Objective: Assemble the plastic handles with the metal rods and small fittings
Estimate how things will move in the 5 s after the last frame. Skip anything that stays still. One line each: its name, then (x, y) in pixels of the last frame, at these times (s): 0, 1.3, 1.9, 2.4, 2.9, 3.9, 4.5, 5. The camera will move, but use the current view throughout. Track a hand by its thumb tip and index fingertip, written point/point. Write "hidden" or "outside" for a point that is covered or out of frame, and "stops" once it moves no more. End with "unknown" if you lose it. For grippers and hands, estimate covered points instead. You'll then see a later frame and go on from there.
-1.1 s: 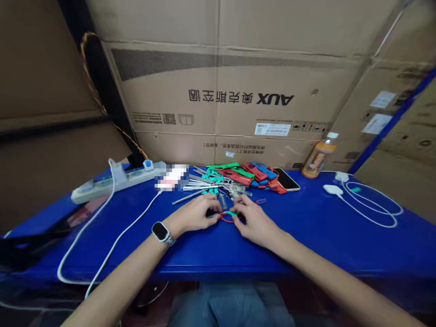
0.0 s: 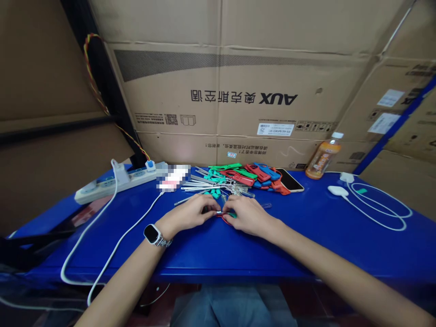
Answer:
red plastic handle shell with teal trigger: (226, 218) (231, 219) (230, 221) (230, 222) (228, 221) (228, 221) (228, 220) (243, 219)
left hand: (217, 213)/(221, 214) (222, 211)/(221, 214) (218, 218)/(221, 219) (220, 220)/(220, 224) (220, 218)/(220, 222) (220, 216)/(220, 221) (222, 218)/(222, 219) (223, 213)/(222, 216)
right hand: (225, 216)/(224, 215) (225, 212)/(224, 215) (225, 220)/(221, 218) (228, 219)/(223, 218) (229, 213)/(224, 214) (228, 213)/(224, 214) (229, 212)/(224, 213) (240, 185)/(235, 185)

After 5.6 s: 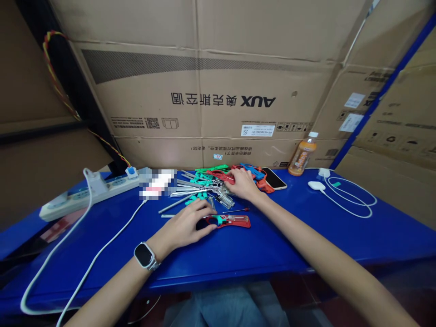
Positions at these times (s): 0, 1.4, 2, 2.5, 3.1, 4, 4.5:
red plastic handle shell with teal trigger: (230, 222) (220, 221) (219, 220) (218, 219) (224, 202) (221, 197) (204, 204)
red plastic handle cover half: (227, 178) (221, 216) (220, 217) (218, 216) (224, 200) (221, 195) (204, 204)
silver metal rod: hidden hidden hidden (163, 218) (182, 170) (186, 163) (189, 156)
left hand: (216, 224)/(220, 216) (207, 229)/(208, 215) (210, 226)/(207, 219) (208, 222)/(206, 219) (206, 196)/(210, 187) (209, 177)/(203, 183) (198, 169)/(205, 178)
right hand: (225, 181)/(227, 177) (221, 227)/(218, 214) (223, 224)/(220, 218) (224, 224)/(224, 218) (225, 209)/(227, 212) (226, 198)/(221, 211) (215, 198)/(214, 217)

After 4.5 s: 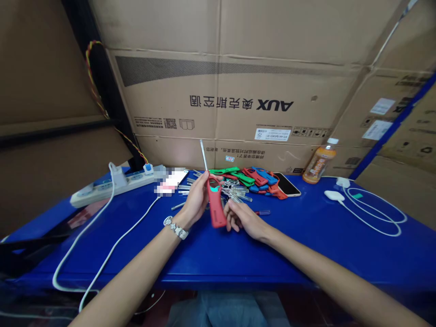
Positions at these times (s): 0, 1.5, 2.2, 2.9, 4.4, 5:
red plastic handle shell with teal trigger: (217, 205) (185, 202) (213, 200) (195, 210) (213, 212) (211, 217)
red plastic handle cover half: (217, 205) hidden (213, 199) hidden (213, 212) (211, 216)
silver metal rod: (204, 157) (233, 191) (248, 189) (243, 194) (247, 184) (248, 182)
small teal collar fitting: hidden (245, 187) (225, 195) (220, 202) hidden hidden
left hand: (213, 170)/(218, 179) (214, 198)/(209, 205) (219, 203)/(223, 184) (217, 207)/(223, 187) (225, 199)/(222, 210) (226, 197)/(222, 214)
right hand: (227, 200)/(225, 219) (249, 185)/(246, 183) (226, 200)/(224, 192) (223, 201)/(224, 199) (222, 193)/(229, 197) (224, 194)/(227, 197)

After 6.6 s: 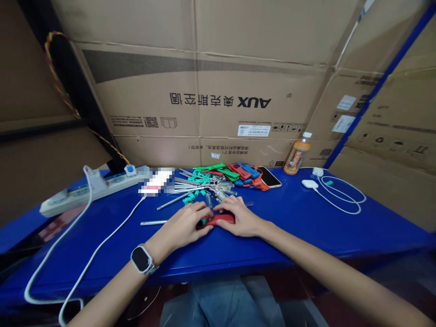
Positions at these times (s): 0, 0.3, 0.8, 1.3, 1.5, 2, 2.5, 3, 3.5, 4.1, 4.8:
red plastic handle shell with teal trigger: (219, 220) (211, 219) (206, 220) (206, 220) (206, 220) (206, 220) (206, 220) (206, 220) (206, 220) (208, 215) (208, 215)
red plastic handle cover half: (219, 218) (212, 217) (207, 219) (207, 219) (207, 219) (207, 219) (207, 219) (207, 219) (207, 219) (209, 214) (209, 213)
silver metal rod: (162, 223) (151, 227) (148, 228) (148, 228) (148, 228) (148, 228) (148, 228) (148, 228) (148, 228) (146, 225) (146, 224)
screwdriver with clear and red handle: (245, 204) (245, 204) (245, 204) (221, 183) (218, 181) (211, 187) (226, 181) (225, 182) (227, 180) (228, 186) (227, 186)
left hand: (212, 225)/(213, 221) (206, 214)/(205, 219) (212, 189)/(214, 187) (201, 191)/(201, 195) (199, 196)/(201, 198) (193, 191)/(196, 195) (207, 202)/(205, 200) (205, 201)/(206, 203) (212, 202)/(211, 203) (219, 218)/(215, 214) (217, 217)/(214, 214)
right hand: (218, 222)/(214, 213) (228, 209)/(227, 210) (216, 188)/(219, 192) (228, 171)/(213, 186) (210, 180)/(212, 184) (202, 190)/(205, 197) (218, 179)/(219, 184) (218, 180)/(218, 187) (220, 178)/(222, 184) (222, 182)/(223, 191) (220, 184)/(222, 194)

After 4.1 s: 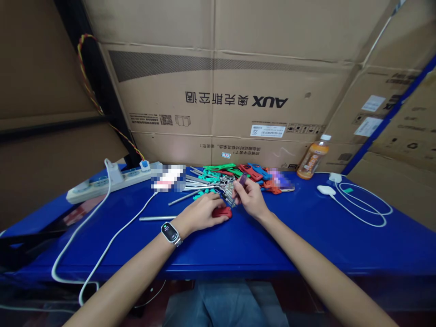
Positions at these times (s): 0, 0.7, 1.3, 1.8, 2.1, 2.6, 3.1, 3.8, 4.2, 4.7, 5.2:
silver metal rod: (161, 218) (160, 217) (164, 215) (164, 215) (164, 215) (164, 215) (164, 215) (164, 215) (164, 215) (173, 198) (167, 205)
left hand: (228, 217)/(224, 213) (226, 217)/(223, 213) (227, 193)/(227, 191) (237, 177)/(236, 178) (241, 178)/(236, 174) (240, 175)/(237, 175) (239, 176)/(235, 175) (241, 178)/(238, 182) (240, 178)/(235, 177) (225, 205)/(224, 198) (228, 215)/(226, 210)
right hand: (233, 181)/(234, 191) (231, 183)/(233, 193) (226, 187)/(227, 196) (228, 186)/(225, 190) (225, 189)/(232, 189) (226, 189)/(234, 188) (225, 190)/(235, 189) (226, 189)/(234, 184) (225, 191)/(229, 188) (226, 190)/(232, 187) (232, 179)/(223, 178)

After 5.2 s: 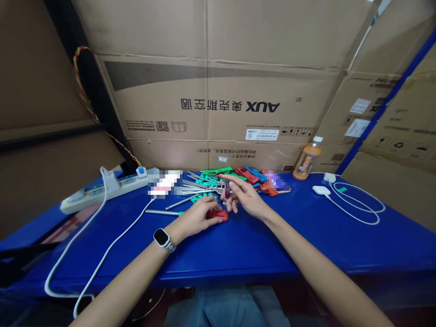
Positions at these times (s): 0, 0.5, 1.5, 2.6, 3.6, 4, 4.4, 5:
red plastic handle shell with teal trigger: (215, 216) (214, 216) (214, 217) (224, 169) (220, 162) (220, 165) (220, 168) (220, 172)
red plastic handle cover half: (215, 214) (215, 214) (215, 215) (225, 168) (220, 162) (220, 164) (220, 167) (220, 171)
silver metal rod: (163, 213) (162, 215) (163, 215) (186, 158) (196, 157) (195, 160) (194, 164) (193, 171)
small teal collar fitting: (181, 214) (180, 216) hidden hidden (207, 160) (207, 162) (206, 166) (205, 171)
screwdriver with clear and red handle: (227, 191) (233, 190) (237, 188) (246, 215) (246, 215) (246, 215) (246, 215) hidden
green plastic handle shell: hidden hidden hidden hidden (219, 172) (220, 172) (218, 170) (217, 222)
left hand: (225, 220)/(224, 214) (225, 219)/(222, 214) (222, 223)/(220, 211) (213, 173)/(218, 161) (215, 178)/(214, 174) (214, 177)/(216, 170) (213, 176)/(214, 167) (209, 228)/(209, 215)
right hand: (228, 184)/(219, 182) (224, 186)/(238, 185) (235, 179)/(235, 182) (228, 175)/(224, 168) (226, 166)/(225, 165) (227, 166)/(224, 165) (222, 173)/(219, 167) (223, 232)/(225, 220)

